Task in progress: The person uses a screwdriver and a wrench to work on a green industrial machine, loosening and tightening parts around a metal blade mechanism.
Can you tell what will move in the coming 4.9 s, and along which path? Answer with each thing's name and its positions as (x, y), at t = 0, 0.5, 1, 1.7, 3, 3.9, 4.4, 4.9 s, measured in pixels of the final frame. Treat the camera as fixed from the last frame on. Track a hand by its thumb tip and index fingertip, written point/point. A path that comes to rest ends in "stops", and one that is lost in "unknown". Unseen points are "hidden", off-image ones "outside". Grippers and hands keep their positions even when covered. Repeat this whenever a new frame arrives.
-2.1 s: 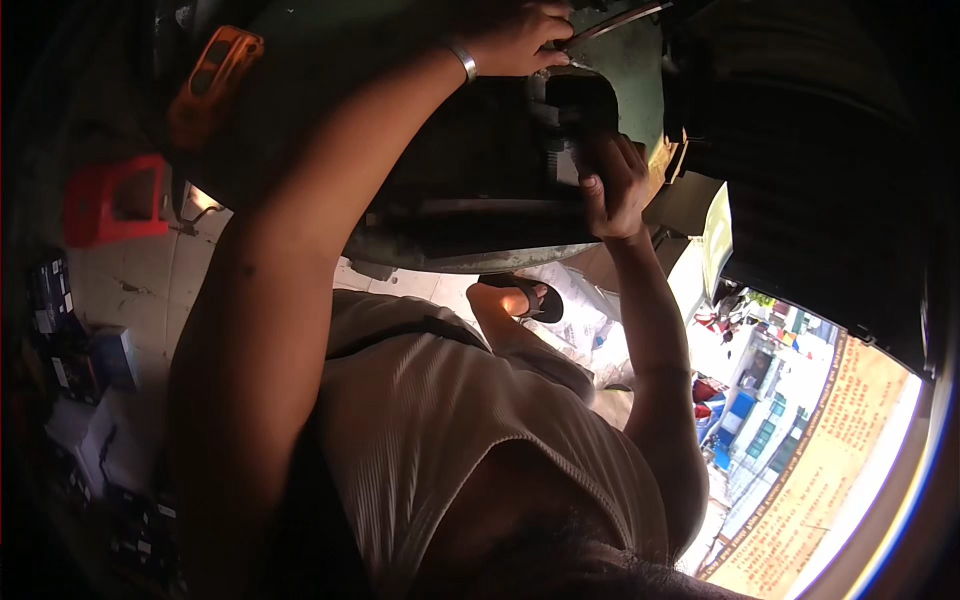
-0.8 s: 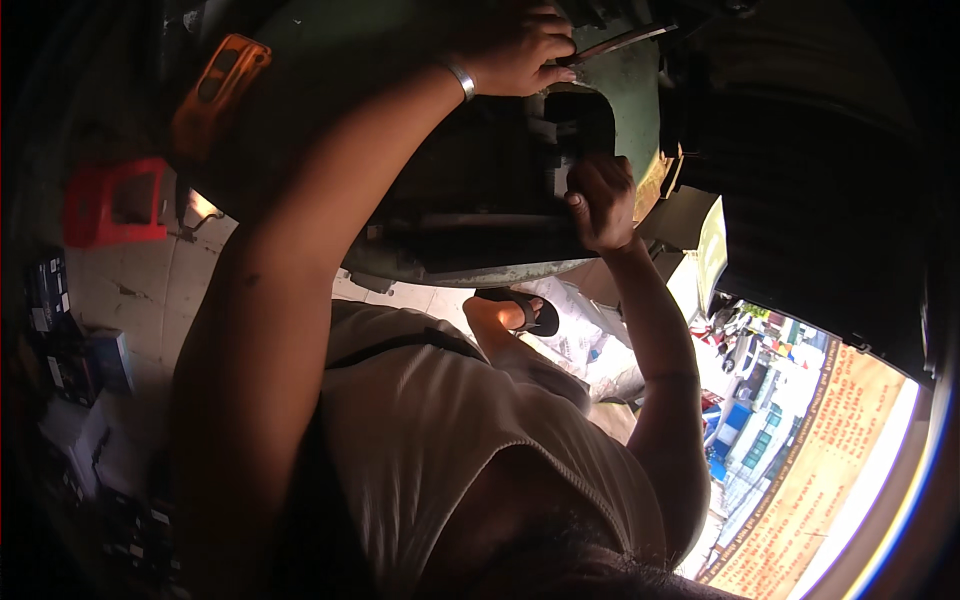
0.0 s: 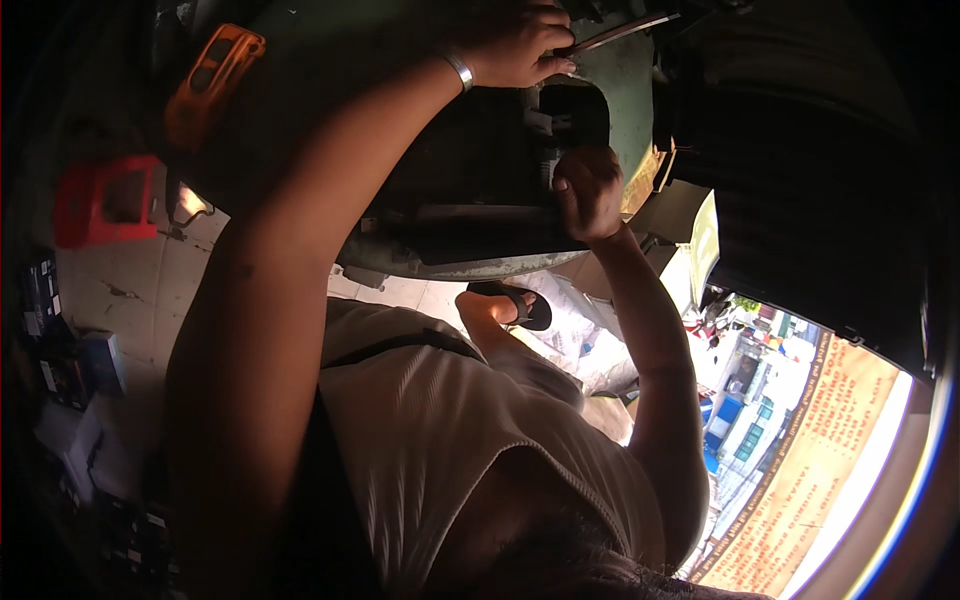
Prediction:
long metal hex key: (615, 33) (628, 28) (661, 51) hidden (639, 62) (677, 62) (667, 62) (657, 61)
left hand: (573, 68)/(556, 49) (577, 61)/(563, 48) (583, 71)/(565, 59) (572, 79)/(567, 61) (585, 81)/(576, 61) (608, 85)/(596, 69) (624, 81)/(612, 66) (626, 82)/(610, 66)
right hand: (550, 184)/(559, 171) (562, 186)/(565, 181) (563, 180)/(569, 175) (721, 50)/(747, 31) (748, 31)/outside (622, 207)/(639, 155) (690, 192)/(704, 156) (590, 225)/(597, 190)

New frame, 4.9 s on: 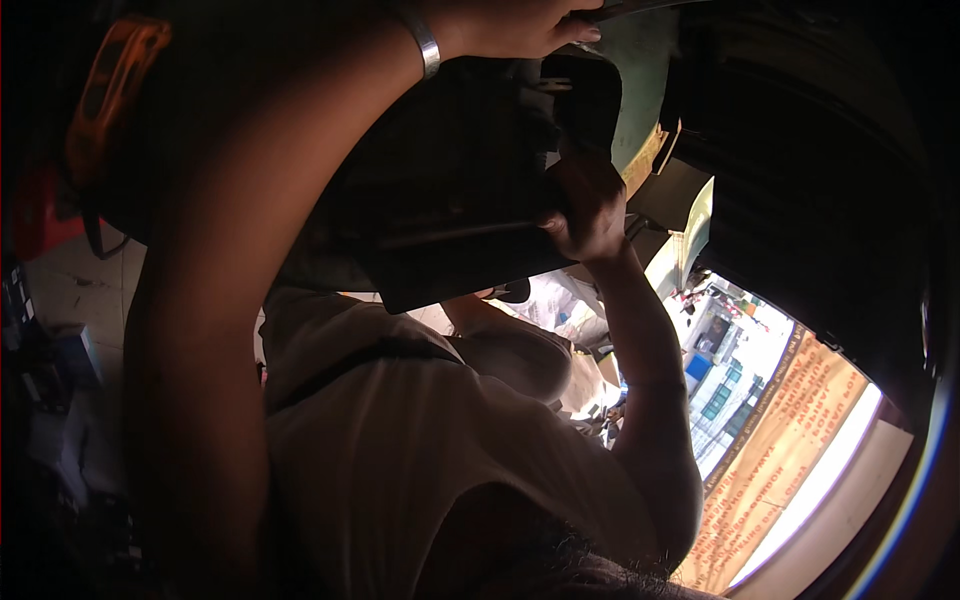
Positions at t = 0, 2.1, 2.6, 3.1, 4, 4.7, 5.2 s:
long metal hex key: (645, 6) (673, 35) (679, 25) (670, 27) (645, 20) outside outside
left hand: (594, 32)/(572, 8) (592, 53)/(578, 21) (592, 53)/(576, 19) (597, 51)/(581, 18) (585, 44)/(579, 16) (550, 12)/outside (547, 11)/outside

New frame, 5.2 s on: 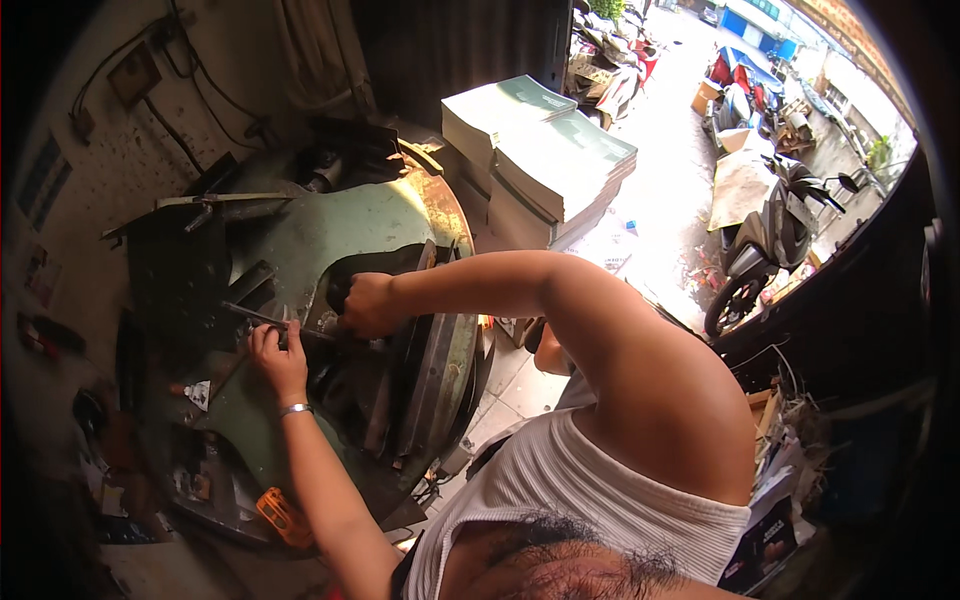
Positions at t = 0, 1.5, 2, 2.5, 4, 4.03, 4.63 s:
long metal hex key: (257, 315) (387, 280) (387, 279) (397, 290) (429, 293) (426, 293) (432, 331)
left hand: (294, 322)/(285, 329) (346, 321)/(345, 305) (348, 316)/(345, 301) (350, 320)/(348, 305) (400, 288)/(396, 291) (399, 289)/(395, 292) (403, 313)/(395, 315)
right hand: (361, 334)/(364, 321) (438, 240)/(436, 240) (437, 246)/(436, 238) (452, 267)/(453, 259) (450, 293)/(478, 305) (450, 296)/(480, 305) (458, 366)/(480, 350)

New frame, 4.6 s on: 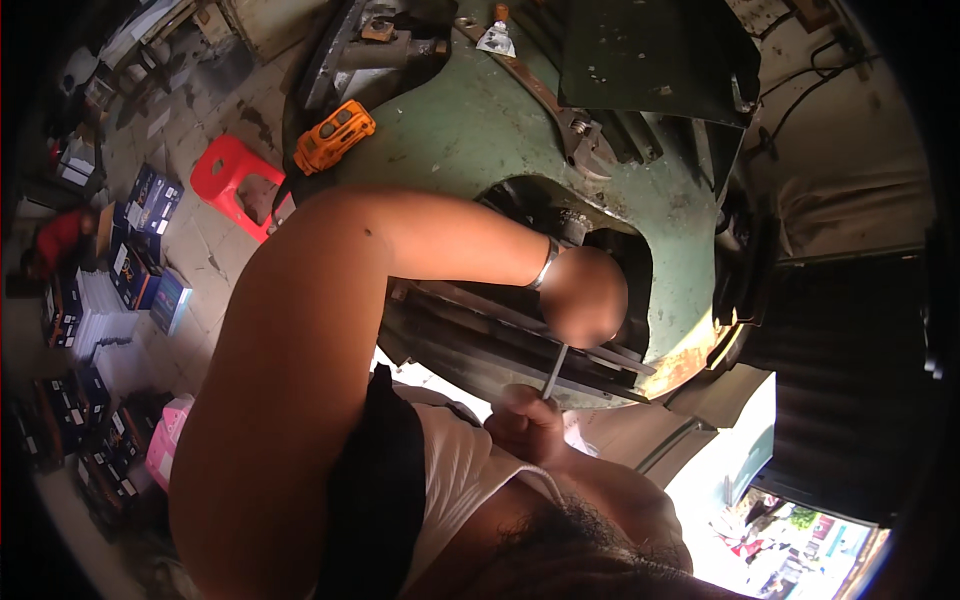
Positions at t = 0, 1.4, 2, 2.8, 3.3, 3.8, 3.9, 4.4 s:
long metal hex key: (558, 364) (592, 321) (598, 325) (602, 322) (599, 320) (612, 331) (670, 354) (687, 456)
orange push-button control pendant: (334, 136) (335, 166) (270, 298) hidden hidden (273, 280) (278, 309) (268, 359)
left hand: (583, 328)/(581, 316) (360, 186)/(352, 142) (294, 274)/(301, 278) (44, 422)/(69, 447) (46, 416)/(71, 447) (296, 263)/(304, 255) (303, 291)/(307, 290) (293, 346)/(284, 358)
right hand: (514, 394)/(527, 419) (580, 371)/(565, 389) (592, 377)/(566, 390) (596, 381)/(574, 387) (596, 373)/(569, 386) (615, 383)/(590, 391) (650, 401)/(625, 400) (642, 465)/(623, 461)

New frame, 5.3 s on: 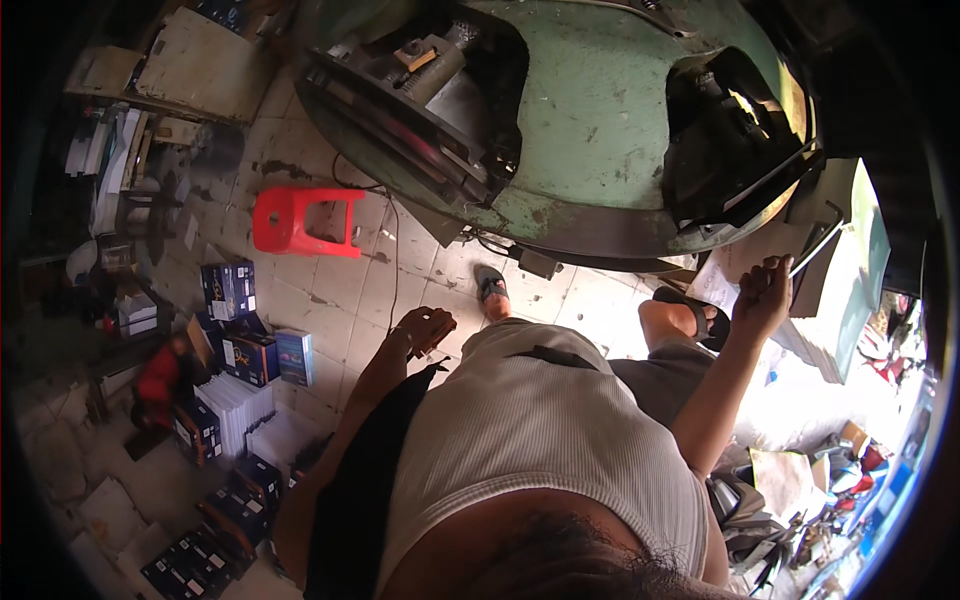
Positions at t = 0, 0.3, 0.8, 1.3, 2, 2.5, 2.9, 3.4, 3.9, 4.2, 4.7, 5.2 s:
long metal hex key: (816, 249) (815, 235) (759, 205) (643, 217) (731, 224) (763, 219) (773, 219) (772, 213) (725, 186) (686, 160) (696, 155) (671, 169)
orange push-button control pendant: (430, 331) (434, 316) (434, 320) (436, 304) (439, 324) (449, 305) (440, 307) (379, 179) (401, 99) stops
left hand: (443, 328)/(447, 321) (444, 312)/(444, 314) (452, 301)/(448, 310) (453, 285)/(451, 293) (456, 304)/(454, 316) (463, 281)/(461, 298) (464, 294)/(457, 301) (409, 199)/(376, 146) (406, 94)/(392, 71) (567, 89)/(573, 59) (668, 104)/(679, 100) (666, 107)/(674, 105)
right hand: (793, 258)/(775, 261) (781, 245)/(768, 247) (723, 232)/(705, 242) (627, 272)/(626, 283) (696, 267)/(693, 280) (731, 259)/(727, 273) (742, 251)/(735, 268) (751, 247)/(754, 245) (704, 255)/(729, 215) (684, 226)/(700, 182) (700, 225)/(710, 182) (653, 236)/(678, 186)

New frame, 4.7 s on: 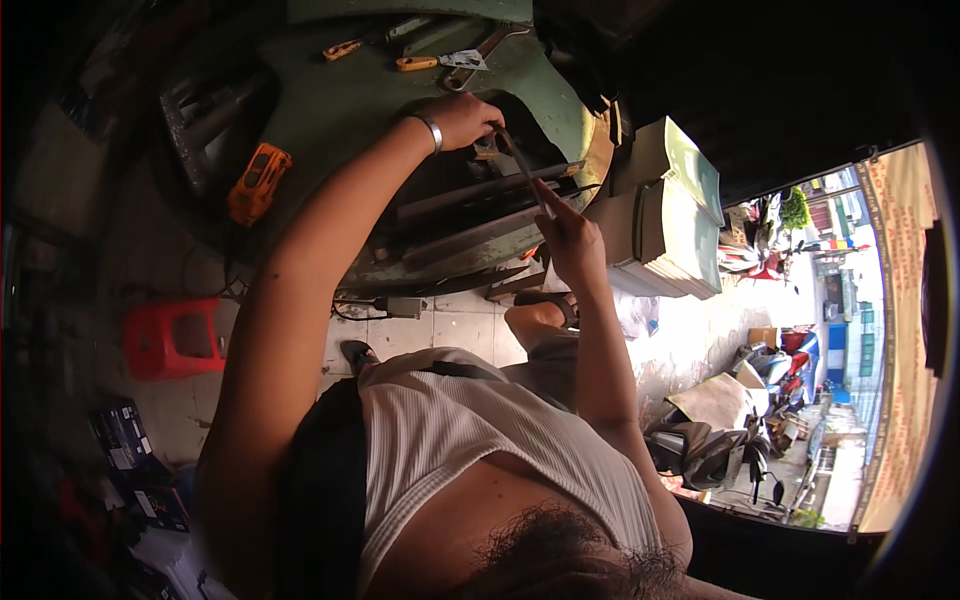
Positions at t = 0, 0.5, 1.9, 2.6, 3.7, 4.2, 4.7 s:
long metal hex key: (523, 168) (505, 186) (548, 173) (526, 177) (531, 182) (547, 198) (551, 192)
left hand: (491, 133)/(500, 128) (490, 137)/(496, 133) (532, 190)/(517, 165) (535, 193)/(520, 154) (537, 197)/(522, 154) (537, 206)/(522, 162) (542, 199)/(523, 156)
right hand: (542, 222)/(541, 185) (505, 245)/(515, 197) (559, 179)/(577, 172) (555, 175)/(570, 166) (555, 181)/(565, 164) (596, 196)/(611, 182) (601, 186)/(613, 173)

